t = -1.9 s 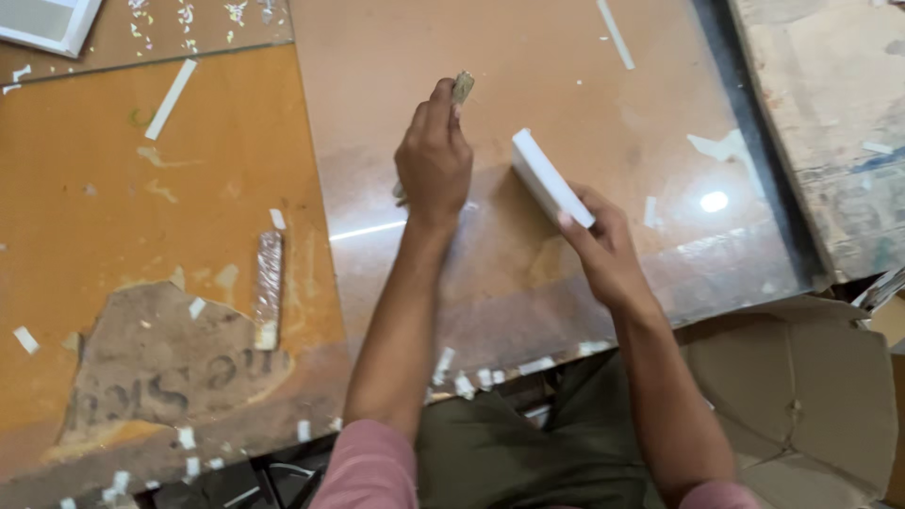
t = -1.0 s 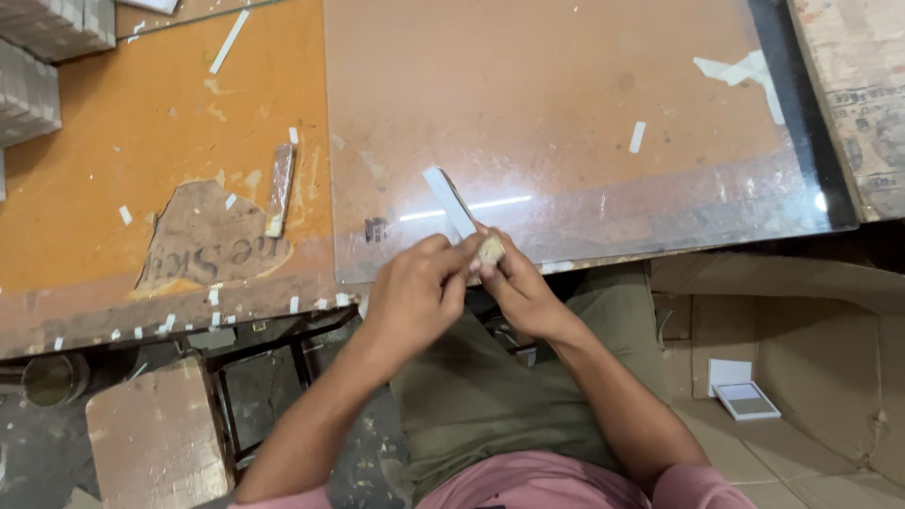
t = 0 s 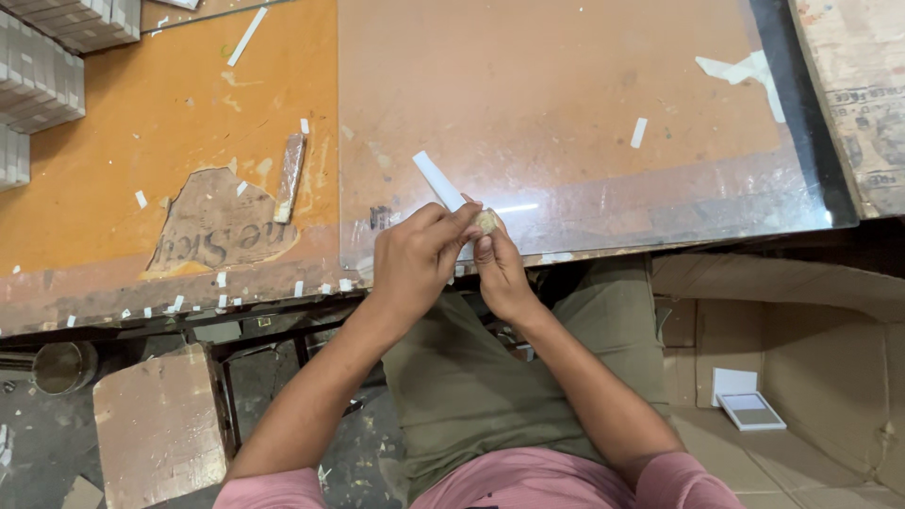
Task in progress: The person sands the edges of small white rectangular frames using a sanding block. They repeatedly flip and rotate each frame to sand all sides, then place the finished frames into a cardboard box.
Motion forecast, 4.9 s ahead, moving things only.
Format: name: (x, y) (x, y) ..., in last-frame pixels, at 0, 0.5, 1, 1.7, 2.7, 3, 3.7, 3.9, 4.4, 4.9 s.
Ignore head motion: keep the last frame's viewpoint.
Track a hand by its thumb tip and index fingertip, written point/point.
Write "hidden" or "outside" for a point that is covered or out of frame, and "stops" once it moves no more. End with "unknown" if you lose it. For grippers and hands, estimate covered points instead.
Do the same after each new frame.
flat sanding stick: (474, 228) (386, 170) (455, 243) (299, 162) (358, 168) (455, 240) (401, 142) (451, 219) (483, 238) (389, 168)
small white frame: (444, 191) (439, 213) (434, 188) (435, 195) (438, 209) (452, 200) (469, 208) (470, 209) (452, 198) (470, 207)
left hand: (469, 231)/(475, 205) (405, 150)/(393, 136) (469, 237)/(455, 204) (331, 126)/(331, 119) (355, 148)/(384, 138) (479, 239)/(460, 200) (407, 117)/(413, 117) (475, 224)/(453, 186) (482, 240)/(479, 219) (394, 181)/(392, 160)
right hand: (481, 237)/(467, 205) (464, 250)/(448, 216) (481, 254)/(457, 206) (466, 229)/(453, 198) (475, 251)/(454, 205) (463, 277)/(469, 197) (468, 235)/(473, 199) (458, 253)/(461, 202) (475, 259)/(469, 226) (479, 241)/(513, 197)

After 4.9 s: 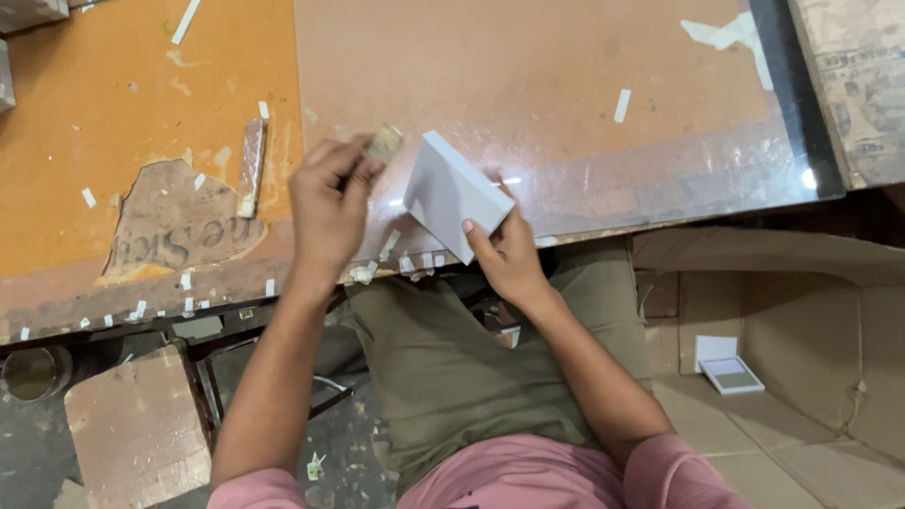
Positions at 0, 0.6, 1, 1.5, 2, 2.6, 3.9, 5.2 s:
flat sanding stick: (368, 156) (419, 152) (421, 224) (445, 215) (375, 233) (403, 179) (437, 217) (392, 147)
small white frame: (455, 195) (479, 199) (468, 197) (473, 185) (713, 294) hidden (683, 321) (683, 321)
small white frame: hidden hidden hidden hidden hidden outside (504, 215) (507, 190)
left hand: (373, 170)/(370, 147) (457, 159)/(465, 147) (429, 228)/(437, 216) (479, 239)/(495, 226) (410, 233)/(416, 221) (431, 168)/(431, 146) (471, 204)/(488, 167) (439, 112)/(439, 108)
right hand: (466, 231)/(501, 183) (467, 251)/(530, 162) (468, 256)/(525, 163) (471, 259)/(542, 153) (728, 365)/(889, 298) outside (517, 250)/(507, 229) (509, 220)/(517, 185)

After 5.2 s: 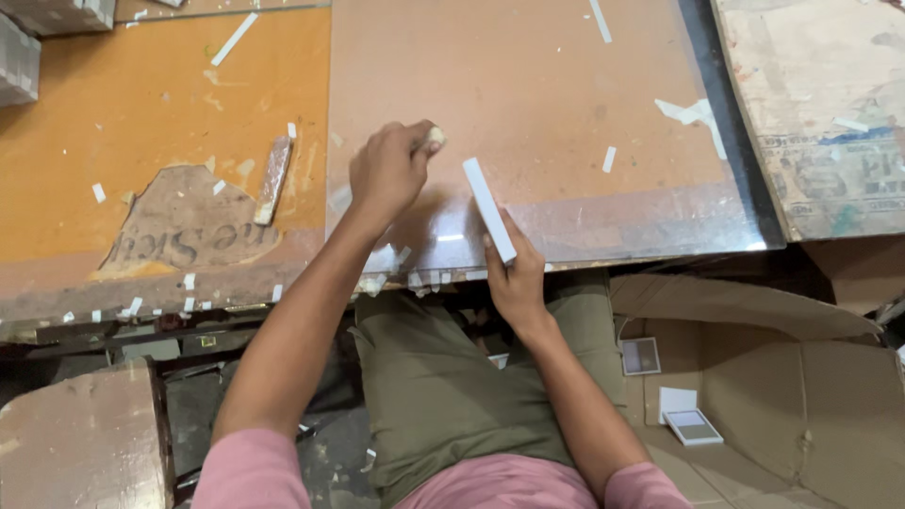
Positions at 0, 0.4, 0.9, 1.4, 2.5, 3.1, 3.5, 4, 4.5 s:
flat sanding stick: (389, 167) (458, 213) (508, 231) (427, 142) (455, 234) (412, 211) (460, 216) (469, 226) (417, 160)
small white frame: (489, 211) (486, 202) (496, 200) (489, 209) (472, 210) (463, 218) (461, 207) (438, 189) (454, 205)
left hand: (434, 141)/(434, 138) (491, 218)/(483, 186) (497, 241)/(518, 201) (451, 134)/(462, 113) (459, 206)/(469, 216) (450, 190)/(445, 184) (472, 215)/(447, 179) (455, 247)/(466, 215) (412, 167)/(411, 153)
right hand: (488, 239)/(497, 209) (466, 280)/(496, 196) (491, 243)/(500, 205) (489, 236)/(498, 205) (464, 255)/(481, 221) (468, 257)/(479, 237) (467, 245)/(464, 216) (460, 250)/(461, 228) (463, 239)/(463, 214)

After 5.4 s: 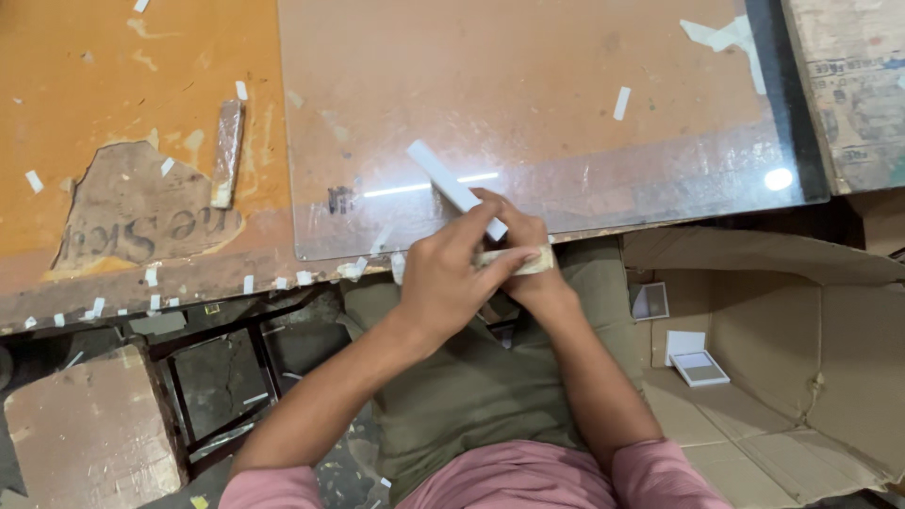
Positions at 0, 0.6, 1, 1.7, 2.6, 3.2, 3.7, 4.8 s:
flat sanding stick: (495, 260) (365, 130) (489, 308) (480, 97) (485, 165) (401, 204) (418, 137) (416, 113)
small white frame: (457, 191) (462, 187) (496, 173) (513, 174) (526, 172) (535, 181) hidden (702, 344)
left hand: (529, 246)/(496, 196) (382, 91)/(362, 74) (550, 295)/(534, 247) (500, 110)/(516, 104) (525, 146)/(540, 136) (433, 213)/(441, 203) (449, 135)/(449, 117) (432, 99)/(428, 71)
right hand: (468, 238)/(471, 187) (474, 217)/(475, 184) (486, 218)/(492, 211) (504, 229)/(580, 144) (504, 228)/(597, 139) (536, 239)/(585, 182) (693, 213)/(737, 185) (541, 185)/(552, 152)

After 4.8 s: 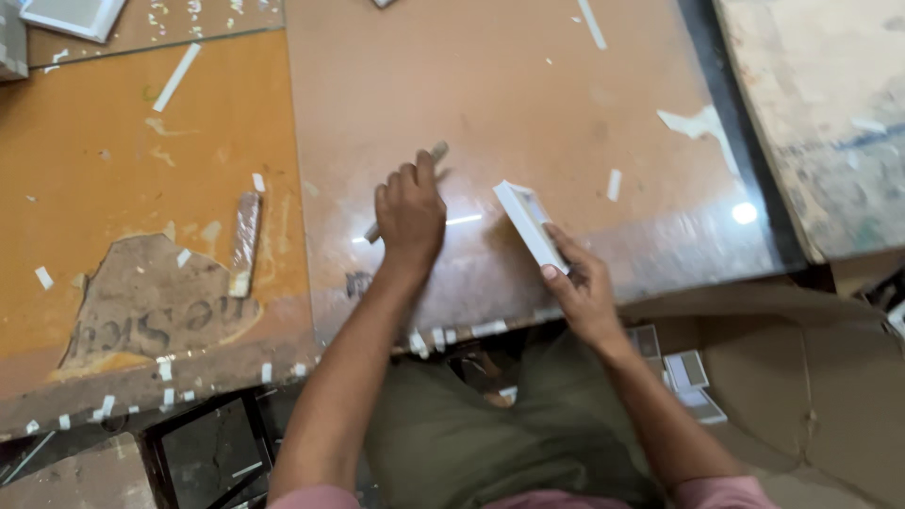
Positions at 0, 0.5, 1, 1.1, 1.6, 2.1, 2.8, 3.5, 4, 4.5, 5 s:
flat sanding stick: (407, 192) (522, 279) (539, 325) (522, 338) (510, 348) (408, 264) (526, 345) (474, 309) (520, 371) (384, 202) (455, 207)
small white frame: (532, 226) (522, 262) (510, 284) (524, 308) (493, 299) (493, 297) (482, 291) (513, 343) (473, 303) (486, 281) (504, 251)
left hand: (423, 179)/(418, 153) (509, 284)/(535, 239) (535, 331)/(548, 291) (534, 326)/(531, 304) (551, 351)/(524, 292) (441, 241)/(445, 219) (528, 354)/(519, 318) (514, 309)/(466, 261) (536, 362)/(511, 318) (398, 190)/(399, 172) (473, 200)/(485, 191)
right hand: (541, 265)/(544, 225) (549, 286)/(520, 253) (539, 318)/(508, 264) (571, 338)/(516, 276) (510, 341)/(507, 264) (488, 312)/(494, 278) (490, 332)/(490, 335) (496, 389)/(472, 316) (493, 342)/(484, 288) (490, 291)/(500, 248) (487, 293)/(556, 207)

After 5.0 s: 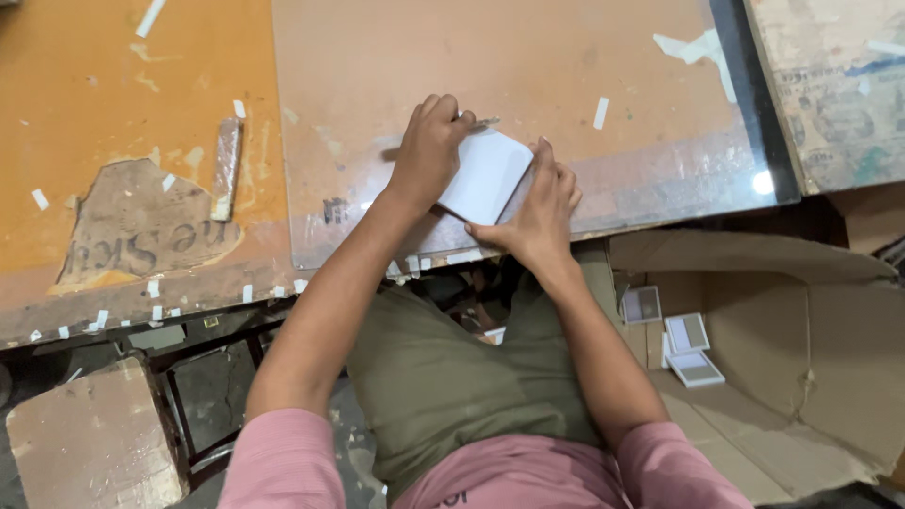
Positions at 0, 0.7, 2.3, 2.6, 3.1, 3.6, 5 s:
flat sanding stick: (441, 139) (470, 164) outside outside (246, 39) (381, 168) (539, 201)
small white frame: (482, 177) (473, 174) hidden hidden hidden (644, 340) (644, 340)
small white frame: hidden hidden outside outside (357, 132) stops
small white frame: hidden hidden hidden outside (395, 73) (467, 49) (467, 49)
small white frame: hidden hidden hidden outside (470, 70) (534, 133) (505, 149)
left hand: (459, 131)/(472, 123) (496, 173)/(513, 159) outside outside outside/(269, 3) (381, 164)/(383, 146) (544, 219)/(548, 174)

